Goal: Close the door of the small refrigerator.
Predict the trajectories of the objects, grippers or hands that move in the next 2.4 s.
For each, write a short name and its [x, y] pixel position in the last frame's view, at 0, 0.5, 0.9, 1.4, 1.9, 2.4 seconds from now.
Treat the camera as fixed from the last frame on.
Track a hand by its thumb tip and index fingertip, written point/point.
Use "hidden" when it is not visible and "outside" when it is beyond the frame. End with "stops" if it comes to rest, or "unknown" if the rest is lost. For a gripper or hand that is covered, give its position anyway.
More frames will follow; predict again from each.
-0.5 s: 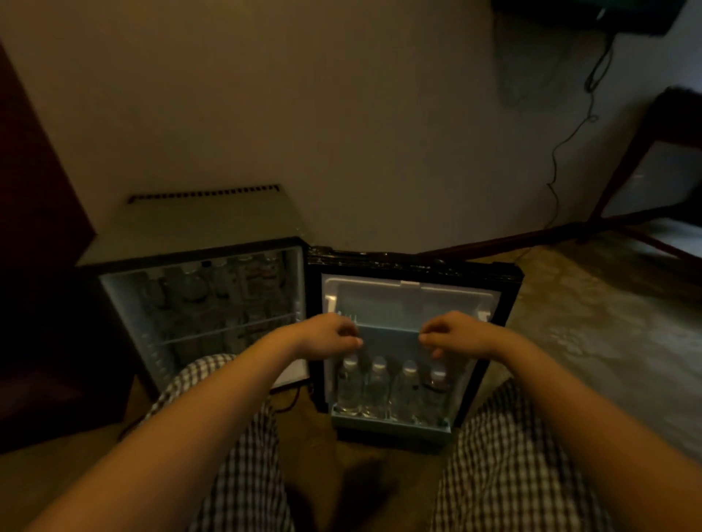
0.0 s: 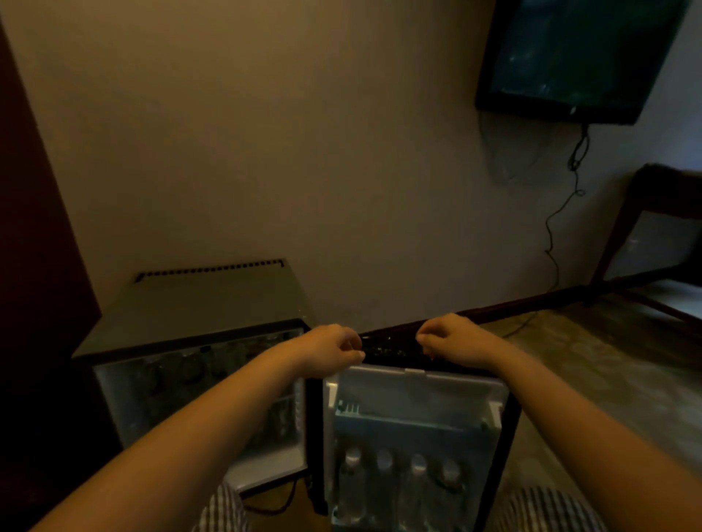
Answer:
black mini refrigerator door: [411, 439] [420, 403] [425, 427] [413, 460] [316, 514] [242, 432]
left hand: [364, 353]/[363, 346] [403, 332]/[396, 341] [405, 346]/[401, 359] [388, 353]/[382, 336] [292, 407]/[258, 374] [182, 393]/[166, 339]
right hand: [416, 335]/[412, 340] [405, 331]/[415, 352] [406, 333]/[413, 357] [399, 369]/[397, 381] [317, 415]/[319, 427] [222, 385]/[234, 405]

